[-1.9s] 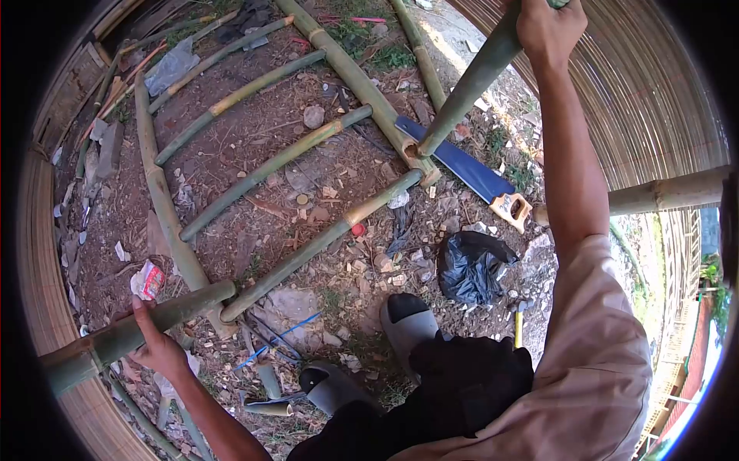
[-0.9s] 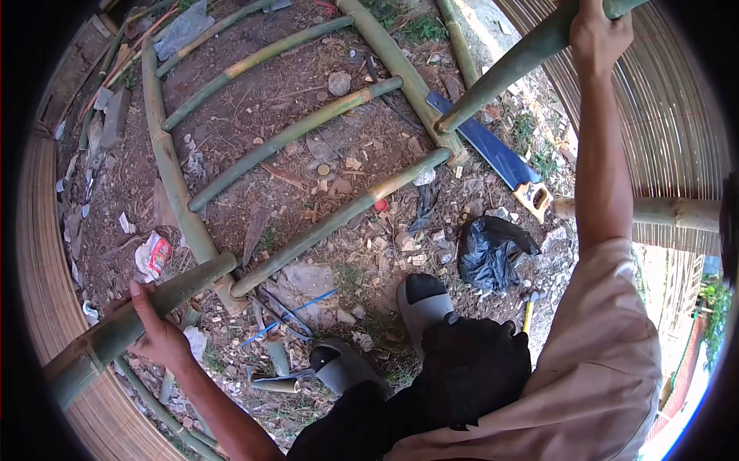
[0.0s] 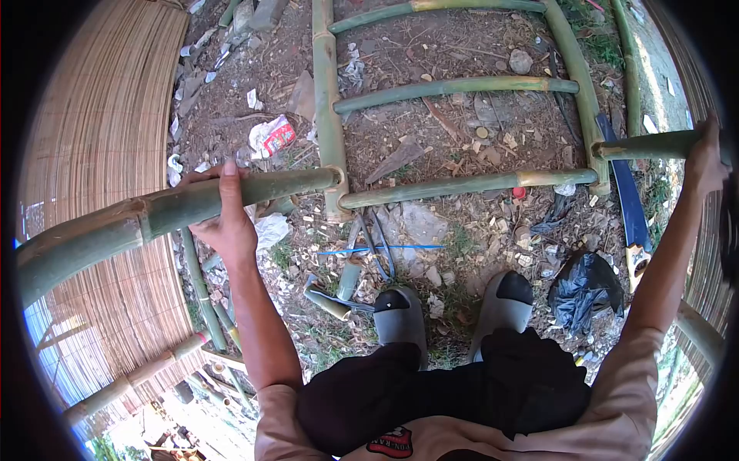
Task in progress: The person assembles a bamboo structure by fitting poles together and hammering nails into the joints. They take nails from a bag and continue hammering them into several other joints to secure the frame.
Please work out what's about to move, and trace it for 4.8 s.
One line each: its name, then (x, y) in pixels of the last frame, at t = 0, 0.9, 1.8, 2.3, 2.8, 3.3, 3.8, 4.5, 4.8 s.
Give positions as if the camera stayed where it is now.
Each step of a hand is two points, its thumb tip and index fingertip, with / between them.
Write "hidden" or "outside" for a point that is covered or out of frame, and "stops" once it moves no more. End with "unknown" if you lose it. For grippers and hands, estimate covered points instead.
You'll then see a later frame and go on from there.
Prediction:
green bamboo H-frame (two poles with crossbar): (144, 219) (245, 180) (306, 126) (301, 152) (298, 169) (272, 170) (295, 176) (170, 130) (187, 124)
yellow-handled hammer: (571, 369) (571, 369) (571, 369) (571, 369) (571, 369) (571, 369) (570, 373) (596, 320) (429, 196)
left hand: (229, 165)/(213, 173) (225, 163)/(218, 168) (216, 151)/(223, 160) (204, 163)/(212, 156) (246, 135)/(232, 151) (221, 131)/(218, 150) (233, 137)/(217, 132) (251, 138)/(245, 140) (249, 137)/(242, 139)

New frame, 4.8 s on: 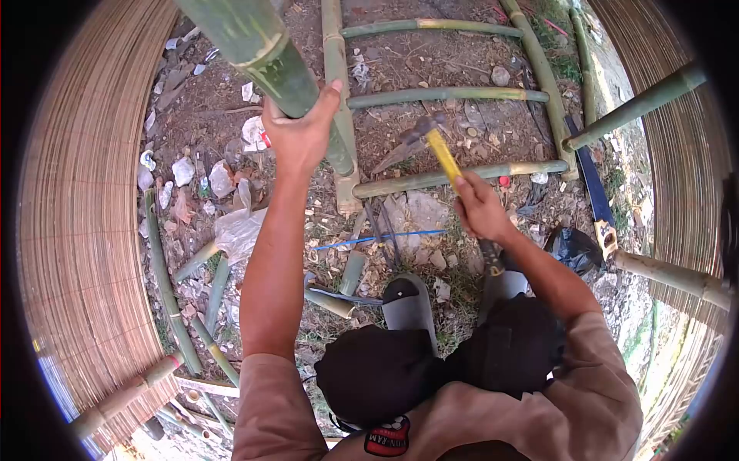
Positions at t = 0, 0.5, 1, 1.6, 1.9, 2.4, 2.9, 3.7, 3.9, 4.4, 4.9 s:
green bamboo H-frame (two poles with crossbar): (266, 55) (265, 57) outside outside outside (249, 28) outside outside outside (220, 22) hidden
yellow-handled hammer: (453, 173) (402, 180) hidden hidden hidden hidden hidden hidden hidden hidden hidden
left hand: (337, 83)/(320, 86) (341, 88)/(322, 88) (341, 99)/(321, 85) (340, 98)/(319, 86) (337, 92)/(317, 77) (337, 91)/(320, 90) (342, 100)/(323, 92) (336, 102)/(317, 92) (334, 97)/(315, 86) (338, 99)/(318, 101) (622, 98)/(610, 72)
right hand: (458, 182)/(452, 191) (403, 184)/(401, 193) unknown

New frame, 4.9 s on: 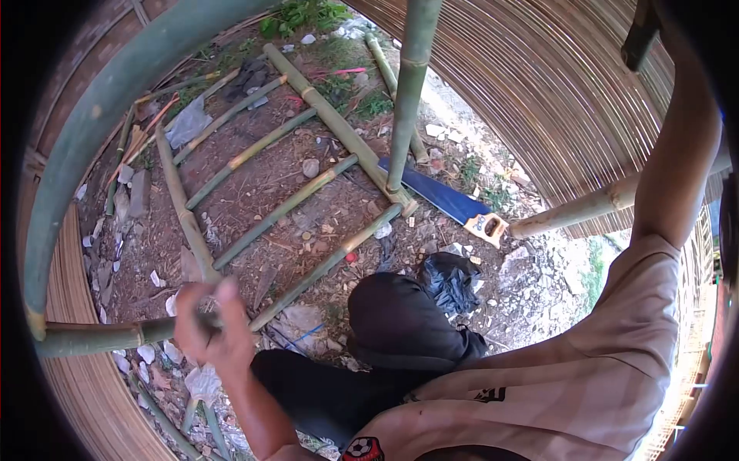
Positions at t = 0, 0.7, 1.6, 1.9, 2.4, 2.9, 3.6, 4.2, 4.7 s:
green bamboo H-frame (two poles with crossbar): (104, 338) (101, 295) (129, 242) (130, 243) (120, 258) (116, 262) (209, 205) (278, 52) (278, 65)
yellow-handled hammer: (641, 32) (593, 166) (395, 217) (393, 218) (482, 229) (589, 171) (395, 218) (650, 95) hidden
left hand: (229, 282)/(209, 282) (432, 94)/(418, 82) (428, 99)/(419, 84) (427, 98)/(419, 84) (442, 80)/(431, 77) (432, 78)/(423, 74) (435, 82)/(426, 78) (433, 84)/(424, 83) (437, 94)/(426, 88)

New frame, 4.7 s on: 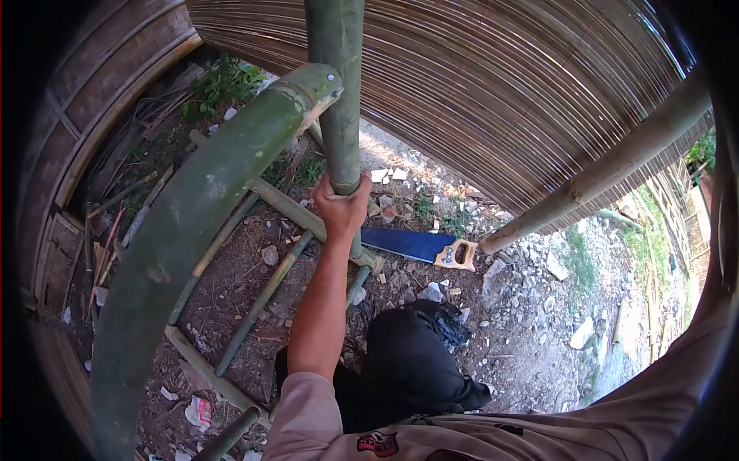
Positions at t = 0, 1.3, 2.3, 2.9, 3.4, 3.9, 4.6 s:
green bamboo H-frame (two poles with crossbar): (196, 207) outside outside outside outside outside outside
yellow-handled hammer: hidden (420, 292) hidden hidden hidden hidden (354, 356)
left hand: (366, 171)/(352, 167) outside (166, 459)/(151, 457) (170, 457)/(161, 454) (172, 455)/(163, 454) (171, 457)/(163, 456) (141, 460)/(145, 458)
right hand: outside (435, 311)/(408, 296) unknown

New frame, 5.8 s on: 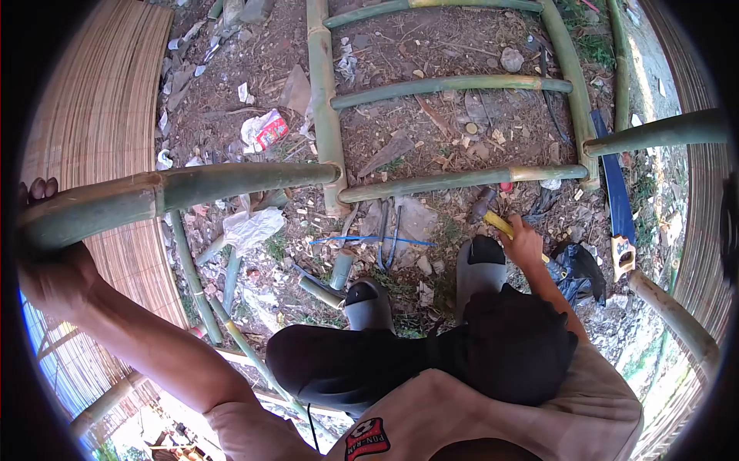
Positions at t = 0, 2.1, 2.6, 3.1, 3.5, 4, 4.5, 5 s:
green bamboo H-frame (two poles with crossbar): (144, 196) hidden hidden hidden (39, 288) (135, 193) stops
yellow-handled hammer: (503, 226) hidden hidden hidden hidden (555, 240) (412, 175) (385, 185)

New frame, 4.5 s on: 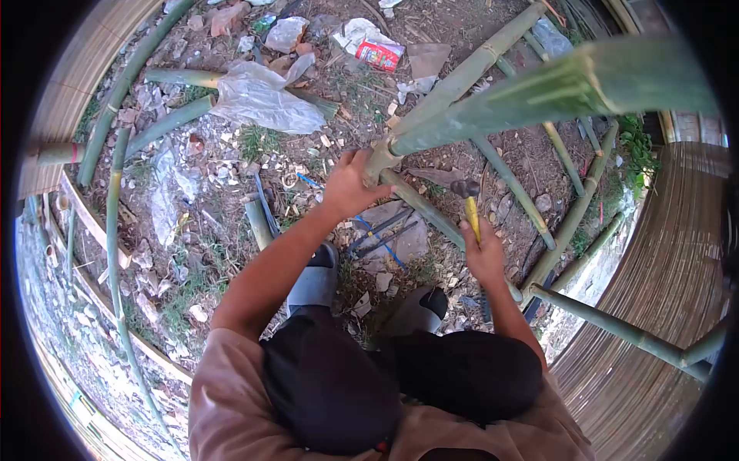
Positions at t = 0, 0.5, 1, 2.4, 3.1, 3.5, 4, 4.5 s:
yellow-handled hammer: (473, 221) (456, 210) (402, 215) (407, 236) stops
black plastic bag: (467, 362) (467, 362) (467, 362) (467, 362) (487, 360) (530, 242) (385, 45) (350, 76)
left hand: (394, 192)/(372, 153) (389, 172)/(380, 138) (242, 381)/(239, 392) (269, 138)/(274, 89) (419, 86)/(426, 64) (340, 107)/(339, 101) (365, 18)/(370, 17) (350, 81)/(360, 70)
right hand: (466, 229)/(471, 230) (442, 217)/(447, 216) (403, 225)/(396, 215) (503, 343)/(507, 343) (514, 376)/(514, 369) (597, 273)/(592, 262) (425, 61)/(414, 53) (430, 135)/(431, 132)

